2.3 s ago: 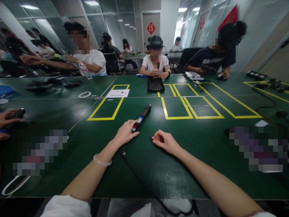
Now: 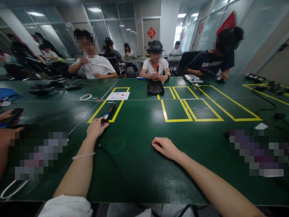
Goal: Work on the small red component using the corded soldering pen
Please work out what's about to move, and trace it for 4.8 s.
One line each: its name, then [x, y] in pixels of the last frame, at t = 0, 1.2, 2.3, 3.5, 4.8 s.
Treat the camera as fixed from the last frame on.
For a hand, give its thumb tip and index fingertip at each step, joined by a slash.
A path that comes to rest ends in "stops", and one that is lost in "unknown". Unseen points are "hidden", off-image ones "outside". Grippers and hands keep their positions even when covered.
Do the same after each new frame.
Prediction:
black and blue corded soldering pen: [107, 115] [104, 116] [104, 116] [126, 117] [157, 132]
small red component: hidden [149, 146] [152, 140] [152, 140] [152, 143]
left hand: [108, 123]/[104, 118] [150, 144]/[155, 134] [150, 139]/[151, 139] [126, 130]/[124, 121] [153, 147]/[154, 134]
right hand: [153, 145]/[153, 147] [151, 147]/[150, 144] [152, 142]/[154, 141] [152, 142]/[155, 141] [154, 145]/[153, 146]

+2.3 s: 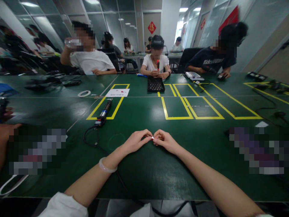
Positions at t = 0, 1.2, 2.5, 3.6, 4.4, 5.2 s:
black and blue corded soldering pen: [104, 113] [127, 114] [159, 130] [111, 111] [100, 111] [100, 112]
left hand: [151, 137]/[152, 137] [126, 127]/[124, 118] [153, 145]/[155, 131] [111, 118]/[106, 114] [101, 119]/[98, 120] [154, 142]/[154, 138]

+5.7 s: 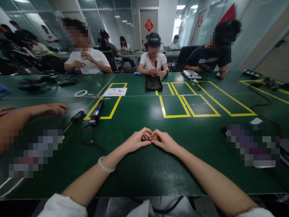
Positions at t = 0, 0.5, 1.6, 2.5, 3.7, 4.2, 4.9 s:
black and blue corded soldering pen: [97, 112] [97, 112] [98, 112] [131, 114] [156, 126] [143, 116] [98, 112]
left hand: [152, 142]/[153, 135] [152, 140]/[153, 137] [103, 120]/[94, 114] [130, 128]/[128, 118] [152, 140]/[153, 128] [140, 127]/[140, 117] [101, 120]/[94, 116]

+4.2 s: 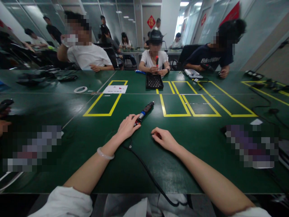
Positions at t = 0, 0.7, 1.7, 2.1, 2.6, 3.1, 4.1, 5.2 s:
black and blue corded soldering pen: [143, 114] [97, 108] [97, 109] [97, 109] [97, 109] [97, 109] [102, 109] [156, 123]
left hand: [139, 125]/[140, 115] [100, 117]/[94, 112] [146, 132]/[147, 129] [150, 137]/[151, 133] [151, 138]/[152, 135] [133, 122]/[133, 117] [109, 119]/[102, 114] [148, 140]/[152, 126]

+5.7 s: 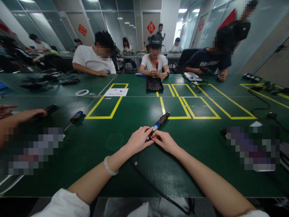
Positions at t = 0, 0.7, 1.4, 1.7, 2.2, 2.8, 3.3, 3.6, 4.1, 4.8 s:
black and blue corded soldering pen: [157, 126] [136, 113] [101, 110] stops
left hand: [153, 141]/[154, 128] [134, 123]/[133, 114] [104, 118]/[99, 117] [102, 117]/[99, 117] [150, 138]/[154, 133] [151, 140]/[152, 135] [151, 139]/[153, 136] [151, 138]/[152, 136] [151, 138]/[152, 136] [105, 119]/[98, 114]

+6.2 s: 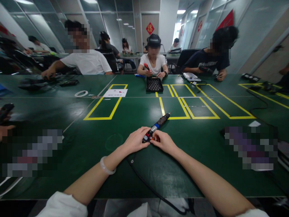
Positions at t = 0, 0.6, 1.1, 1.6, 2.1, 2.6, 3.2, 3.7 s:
black and blue corded soldering pen: [155, 127] [156, 127] [146, 118] [100, 112] [95, 112] stops
small red component: [151, 138] hidden hidden hidden hidden [134, 125] [150, 139] [150, 137]
left hand: [148, 143]/[152, 130] [151, 141]/[152, 129] [142, 130]/[141, 121] [103, 119]/[96, 116] [98, 120]/[91, 119] [133, 124]/[134, 122] [150, 140]/[154, 131] [149, 140]/[153, 133]

